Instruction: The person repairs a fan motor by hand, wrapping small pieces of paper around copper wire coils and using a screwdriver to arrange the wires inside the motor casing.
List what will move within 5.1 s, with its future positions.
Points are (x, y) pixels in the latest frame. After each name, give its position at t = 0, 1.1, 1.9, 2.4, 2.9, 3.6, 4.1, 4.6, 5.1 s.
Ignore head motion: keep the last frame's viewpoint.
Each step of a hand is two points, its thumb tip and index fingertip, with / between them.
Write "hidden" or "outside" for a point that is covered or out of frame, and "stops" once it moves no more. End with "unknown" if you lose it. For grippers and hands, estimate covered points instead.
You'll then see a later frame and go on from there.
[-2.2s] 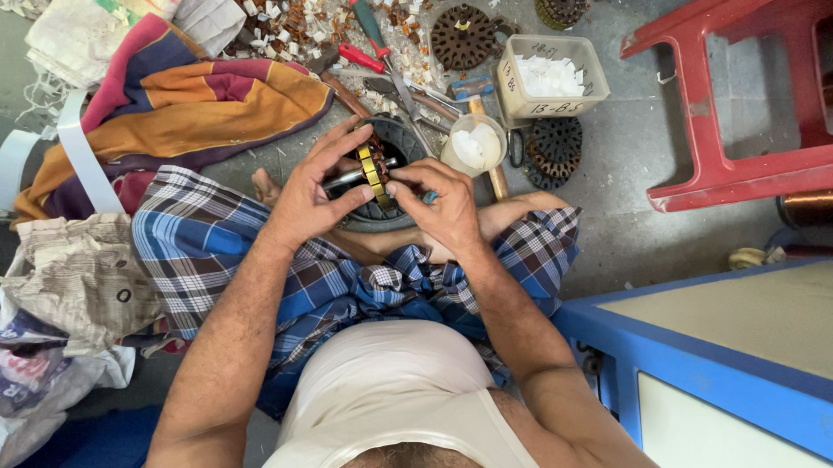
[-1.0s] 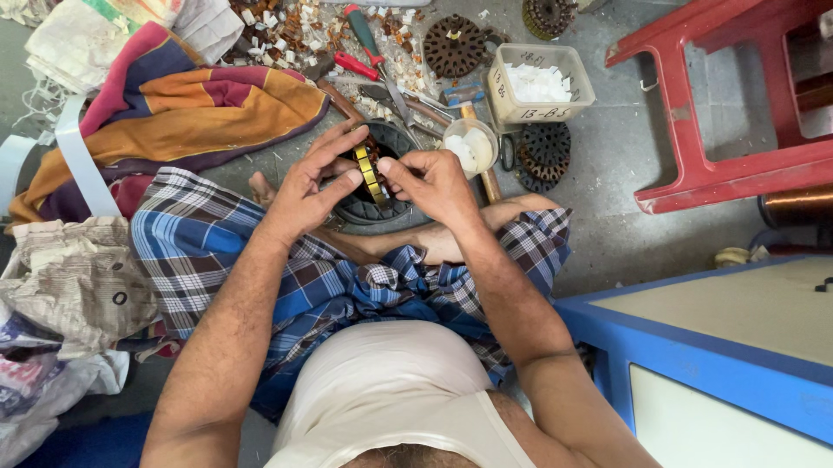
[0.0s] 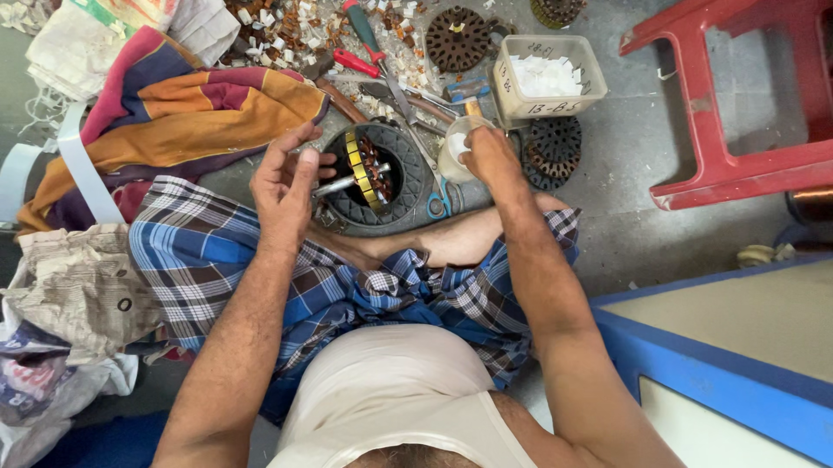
small white insulation paper piece: hidden (472, 139) (461, 149) (400, 244) (400, 255) stops
left hand: (311, 155)/(309, 130) (303, 164)/(295, 142) (357, 228)/(353, 203) (393, 251)/(395, 242) (390, 257)/(395, 247) (396, 267)/(397, 255) stops
right hand: (463, 159)/(469, 147) (470, 142)/(475, 121) (463, 155)/(464, 146) (409, 244)/(411, 237) (407, 255)/(409, 251) (410, 264)/(410, 250) (409, 258)/(401, 239) (408, 260)/(407, 248) (410, 261)/(407, 244)

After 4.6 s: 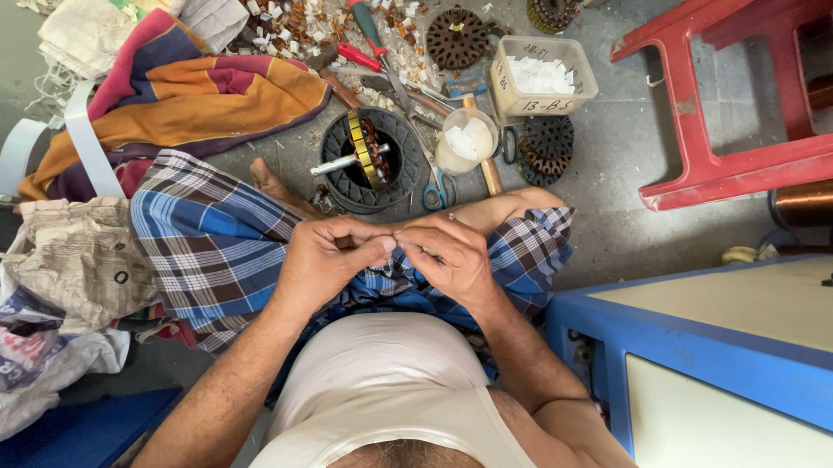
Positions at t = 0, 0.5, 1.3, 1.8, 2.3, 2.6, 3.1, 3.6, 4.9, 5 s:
small white insulation paper piece: (393, 238) (395, 237) (384, 168) (381, 166) (375, 166) (374, 166) (378, 170) (380, 164) hidden hidden
left hand: (388, 243)/(389, 234) (388, 244)/(390, 233) (353, 176)/(346, 121) (363, 176)/(353, 117) (356, 172)/(354, 122) (358, 173)/(354, 122) (358, 172)/(354, 121) (361, 177)/(348, 143) (359, 171)/(344, 164) (358, 171)/(342, 163)
right hand: (402, 242)/(401, 230) (403, 245)/(402, 228) (390, 180)/(390, 164) (386, 177)/(388, 166) (386, 181)/(382, 168) (383, 177)/(380, 162) (381, 171)/(377, 160) (392, 165)/(387, 156) (375, 166)/(376, 137) (374, 166)/(374, 134)

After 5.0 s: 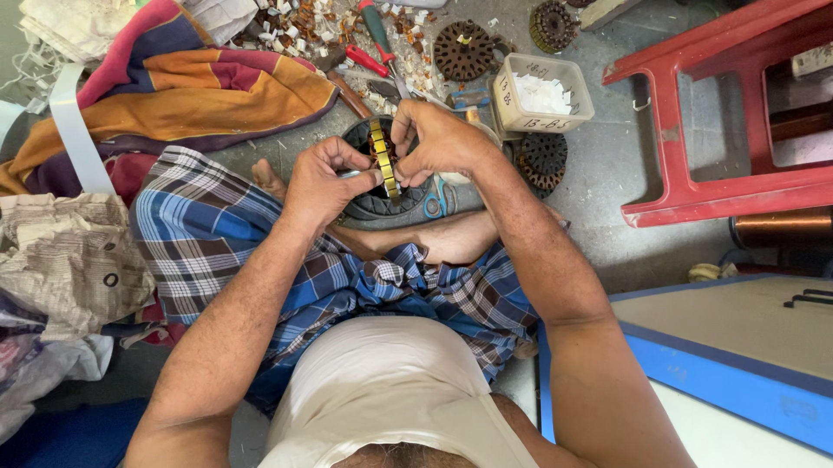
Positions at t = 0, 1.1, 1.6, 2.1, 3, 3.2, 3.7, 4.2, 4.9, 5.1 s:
small white insulation paper piece: hidden hidden (473, 150) (479, 143) (448, 233) (447, 246) (452, 241) (453, 239) (441, 242) (438, 240)
left hand: (380, 176)/(365, 167) (406, 221)/(378, 106) (409, 219)/(391, 118) (392, 192)/(361, 124) (439, 239)/(441, 230) (436, 249)/(437, 240) (445, 248)/(447, 235) (447, 247)/(450, 235) (435, 252)/(431, 238) (433, 246)/(433, 237)
right hand: (399, 172)/(399, 141) (472, 155)/(470, 151) (471, 153)/(472, 136) (481, 147)/(484, 137) (453, 240)/(453, 227) (453, 247)/(456, 235) (453, 249)/(457, 233) (455, 243)/(461, 230) (448, 244)/(454, 236) (447, 247)/(447, 235)

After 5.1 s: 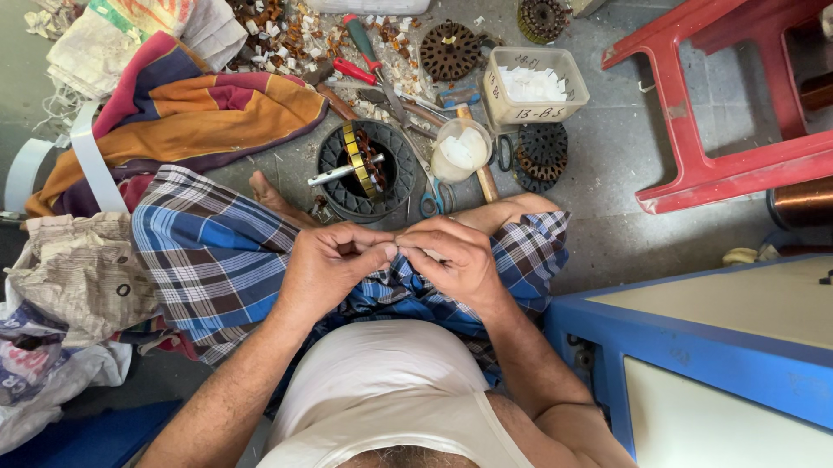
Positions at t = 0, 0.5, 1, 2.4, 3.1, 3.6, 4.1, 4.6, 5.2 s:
yellow-rimmed fan motor stator with shaft: (358, 161) (358, 161) (358, 161) (368, 175) stops
small white insulation paper piece: (396, 243) (399, 239) (392, 218) (378, 177) stops
left hand: (391, 250)/(392, 241) (391, 246)/(393, 235) (381, 231)/(386, 215) (359, 183)/(357, 141) (363, 184)/(360, 143) (363, 185)/(360, 143) (363, 189)/(353, 157) (361, 188)/(354, 172) (362, 192)/(356, 173)
right hand: (406, 250)/(403, 238) (406, 246)/(404, 232) (398, 231)/(391, 210) (387, 187)/(385, 175) (392, 185)/(390, 172) (392, 186)/(387, 172) (387, 183)/(381, 172) (387, 179)/(378, 160) (385, 178)/(383, 173)

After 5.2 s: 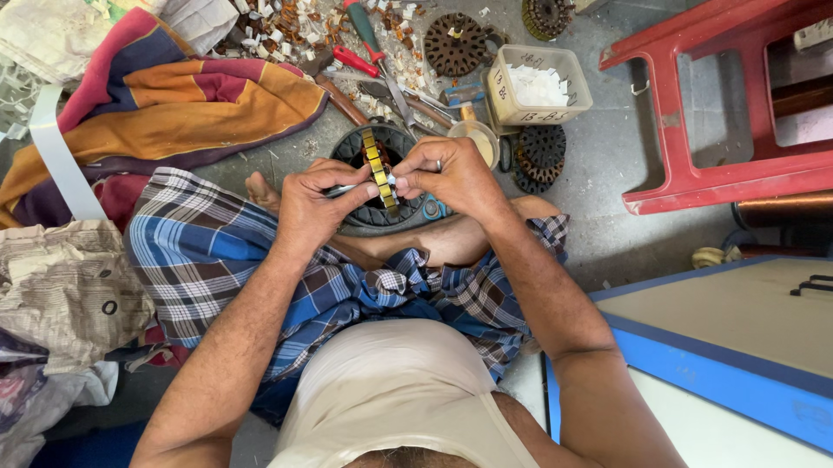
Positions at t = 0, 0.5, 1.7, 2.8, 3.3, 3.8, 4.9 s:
yellow-rimmed fan motor stator with shaft: (379, 170) (376, 171) (371, 173) (374, 179) (385, 172) (395, 163) (395, 163)
left hand: (375, 192)/(369, 172) (373, 193)/(367, 173) (364, 185)/(362, 173) (369, 189)/(357, 173) (355, 183)/(351, 147) (403, 220)/(378, 113) (415, 227)/(410, 197)
right hand: (400, 178)/(397, 172) (398, 178)/(395, 173) (389, 181)/(389, 176) (392, 185)/(392, 162) (468, 149)/(472, 136) (452, 160)/(454, 145) (456, 191)/(454, 180)

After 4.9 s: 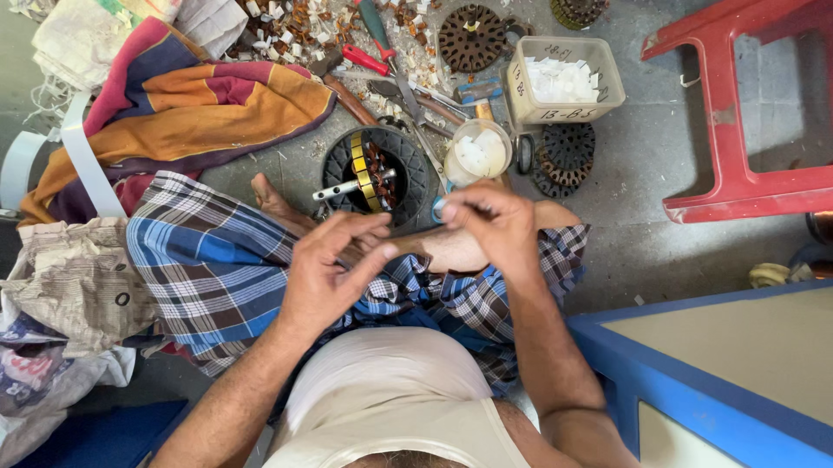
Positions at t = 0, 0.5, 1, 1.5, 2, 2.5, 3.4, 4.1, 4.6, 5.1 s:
yellow-rimmed fan motor stator with shaft: (366, 175) (366, 175) (366, 175) (366, 175) (366, 175) (366, 175) (366, 175) (379, 200) stops
small white insulation paper piece: (440, 205) (406, 270) (402, 277) (404, 279) (396, 274) (399, 278) (402, 269) (398, 203) (394, 205) (392, 206)
left hand: (392, 253)/(387, 222) (399, 281)/(400, 269) (391, 287)/(393, 274) (396, 288)/(399, 278) (399, 289)/(399, 275) (393, 287)/(393, 278) (391, 285)/(394, 270) (377, 217)/(368, 157) (377, 219)/(368, 160) (370, 209)/(368, 165)
right hand: (451, 208)/(448, 197) (414, 273)/(416, 261) (411, 287)/(407, 267) (412, 283)/(412, 268) (412, 279)/(401, 266) (408, 280)/(409, 272) (411, 280)/(406, 261) (402, 214)/(406, 201) (399, 217)/(404, 208) (403, 218)/(398, 204)

